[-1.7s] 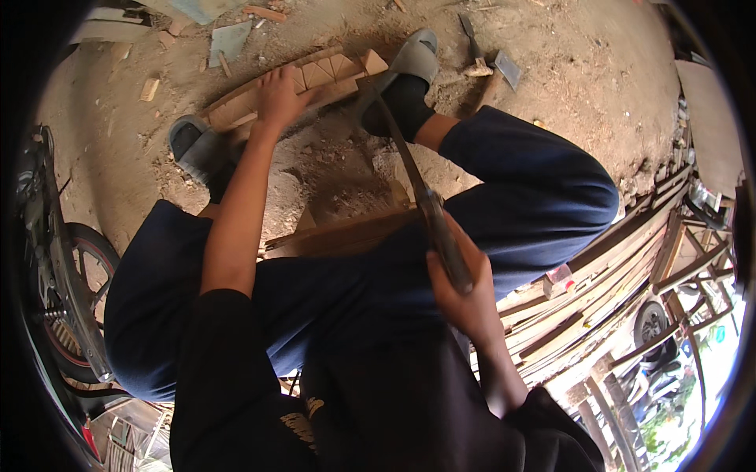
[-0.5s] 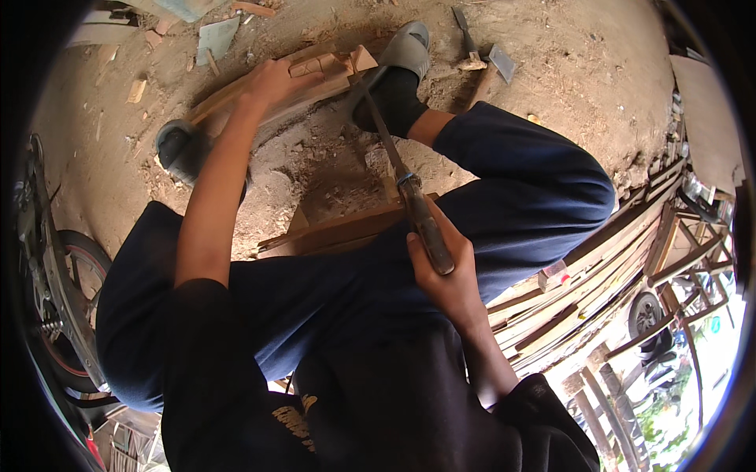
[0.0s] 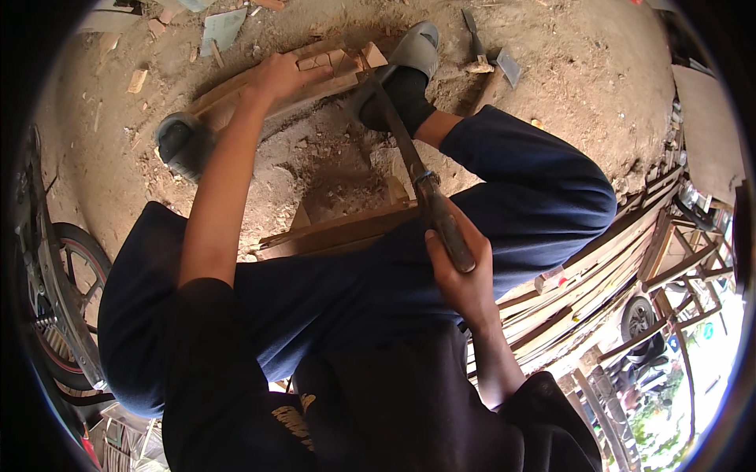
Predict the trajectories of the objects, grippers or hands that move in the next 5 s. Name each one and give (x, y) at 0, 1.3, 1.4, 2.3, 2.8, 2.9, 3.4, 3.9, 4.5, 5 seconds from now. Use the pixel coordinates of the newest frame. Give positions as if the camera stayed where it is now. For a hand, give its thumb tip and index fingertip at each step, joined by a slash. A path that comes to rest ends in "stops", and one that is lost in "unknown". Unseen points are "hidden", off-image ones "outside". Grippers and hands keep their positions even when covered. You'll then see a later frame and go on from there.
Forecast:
hand saw with dark handle: (416, 165) (397, 176) (412, 190) (405, 176) (421, 178) (420, 183) (441, 172) (425, 147) (416, 141) (425, 182)
left hand: (332, 73)/(290, 69) (334, 76)/(289, 57) (330, 77)/(286, 58) (335, 75)/(289, 54) (331, 85)/(288, 65) (331, 87)/(288, 66) (328, 85)/(288, 68) (326, 69)/(304, 39) (320, 71)/(311, 40) (327, 75)/(302, 53)
right hand: (432, 232)/(443, 195) (413, 253)/(425, 209) (421, 265)/(435, 221) (426, 246)/(436, 202) (441, 257)/(460, 215) (438, 263)/(455, 219) (458, 260)/(477, 213) (444, 222)/(458, 182) (435, 214)/(450, 172) (436, 253)/(453, 203)

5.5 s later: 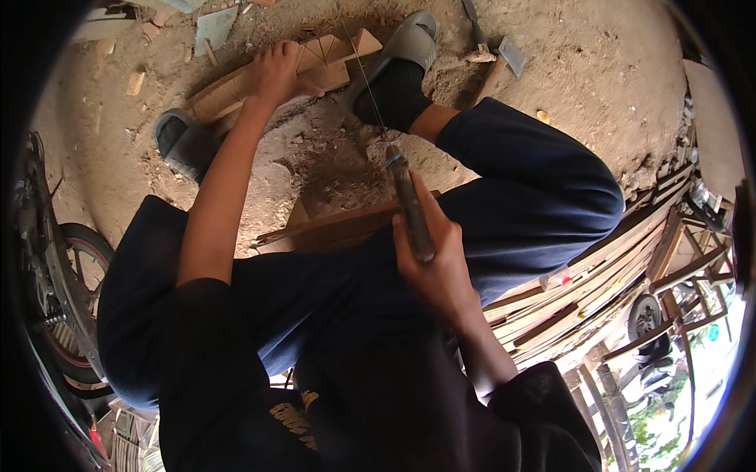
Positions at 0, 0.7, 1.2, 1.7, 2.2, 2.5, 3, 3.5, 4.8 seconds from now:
hand saw with dark handle: (389, 142) (401, 130) (401, 145) (416, 179) (395, 124) (399, 146) (407, 158) (409, 180) (405, 144)
left hand: (318, 89)/(290, 51) (334, 86)/(323, 39) (333, 82)/(321, 38) (332, 79)/(320, 37) (332, 80)/(316, 38) (335, 81)/(321, 38) (334, 79)/(321, 35) (338, 78)/(319, 39) (353, 73)/(338, 28)
right hand: (405, 228)/(419, 177) (419, 211)/(427, 165) (413, 215)/(427, 163) (424, 259)/(440, 206) (400, 227)/(414, 174) (417, 237)/(426, 189) (426, 232)/(433, 188) (429, 260)/(440, 210) (420, 229)/(434, 181)

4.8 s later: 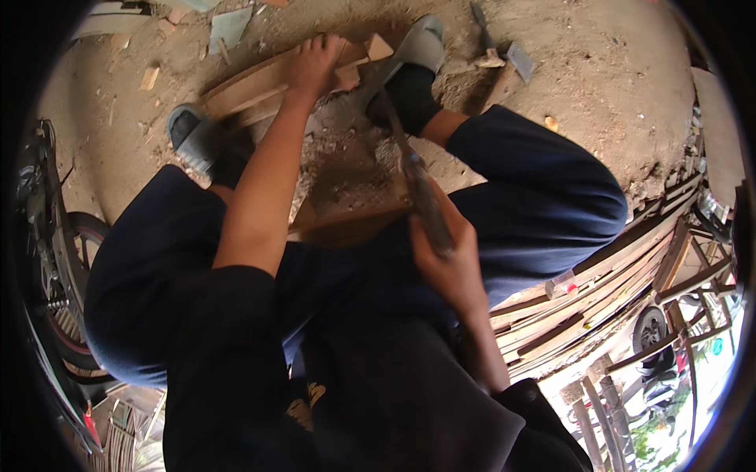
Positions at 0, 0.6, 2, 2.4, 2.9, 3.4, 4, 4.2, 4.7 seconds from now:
hand saw with dark handle: (404, 145) (398, 137) (396, 156) (395, 138) (407, 177) (405, 148) (418, 194) (391, 141) (420, 193)
left hand: (356, 78)/(340, 34) (335, 80)/(321, 44) (323, 40)/(313, 48) stops
right hand: (419, 229)/(434, 181) (417, 223)/(426, 176) (419, 238)/(426, 190) (420, 230)/(427, 182) (422, 256)/(437, 202) (419, 242)/(436, 190) (425, 263)/(439, 212) (409, 227)/(418, 179) (431, 265)/(440, 216)

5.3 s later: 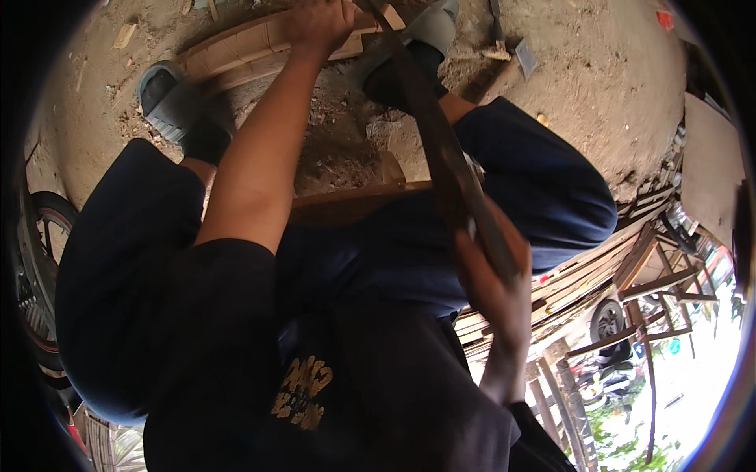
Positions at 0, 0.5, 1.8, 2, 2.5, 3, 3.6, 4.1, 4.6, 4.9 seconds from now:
hand saw with dark handle: (443, 153) (442, 147) (430, 179) (414, 133) (417, 154) (441, 178) (434, 176) (428, 150) (439, 159) (433, 156)
left hand: (345, 9)/(331, 3) (354, 5)/(342, 9) (348, 4)/(332, 6) (358, 21)/(339, 7) (334, 40)/(298, 15) (351, 36)/(321, 10) (353, 34)/(319, 18) (351, 36)/(318, 13) stops
right hand: (459, 238)/(466, 191) (470, 251)/(479, 203) (445, 275)/(455, 227) (423, 223)/(435, 181) (424, 237)/(438, 194) (449, 259)/(465, 215) (445, 257)/(462, 215) (446, 234)/(466, 193) (451, 242)/(471, 199) (444, 243)/(462, 200)

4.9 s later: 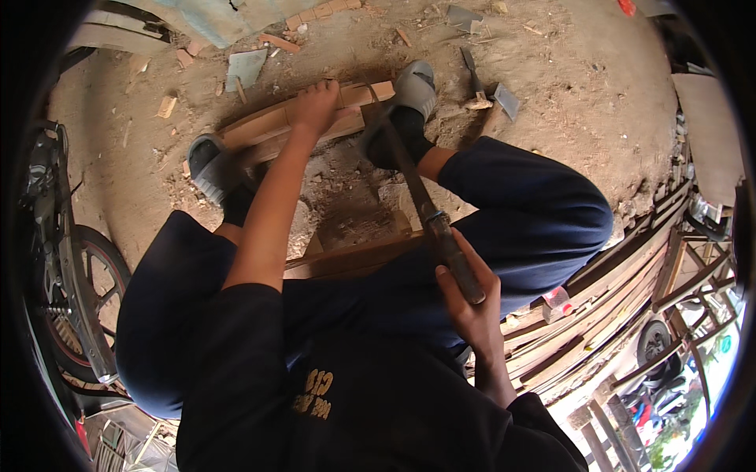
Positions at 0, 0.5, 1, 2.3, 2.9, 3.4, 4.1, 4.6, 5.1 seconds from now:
hand saw with dark handle: (422, 198) (427, 222) (408, 188) (421, 193) (423, 212) (418, 195) (414, 206) (428, 220) (426, 213)
right hand: (440, 270)/(454, 233) (439, 294)/(456, 252) (428, 268)/(438, 227) (439, 260)/(445, 216) (435, 264)/(440, 225) (441, 276)/(445, 235) (424, 288)/(433, 242) (434, 284)/(446, 241) (430, 274)/(441, 225)

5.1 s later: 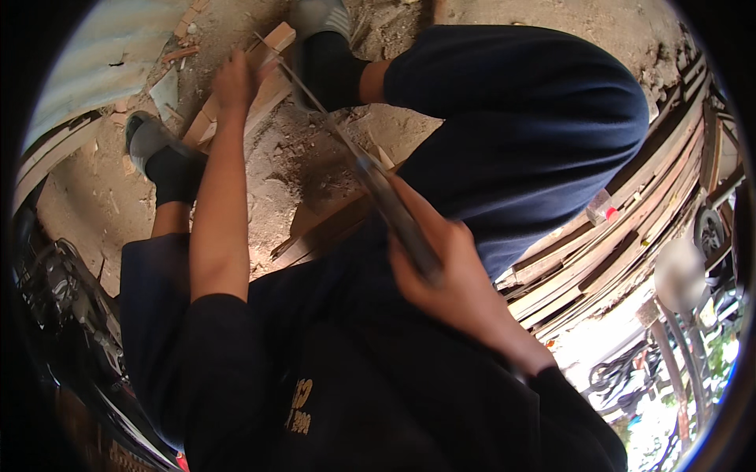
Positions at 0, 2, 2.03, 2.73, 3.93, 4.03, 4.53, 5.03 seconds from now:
hand saw with dark handle: (360, 159) (375, 169) (373, 162) (376, 174) (346, 151) (370, 164) (351, 160) (365, 170)
left hand: (273, 64)/(240, 59) (258, 69)/(244, 52) (257, 69)/(242, 52) (283, 56)/(246, 47) (292, 62)/(258, 54) (292, 65)/(258, 57) (289, 67)/(254, 61) (284, 64)/(251, 62)
right hand: (392, 234)/(387, 167) (401, 225)/(397, 171) (404, 231)/(399, 176) (425, 255)/(415, 199) (408, 239)/(397, 182) (422, 253)/(416, 195) (404, 245)/(399, 186) (406, 250)/(402, 188)

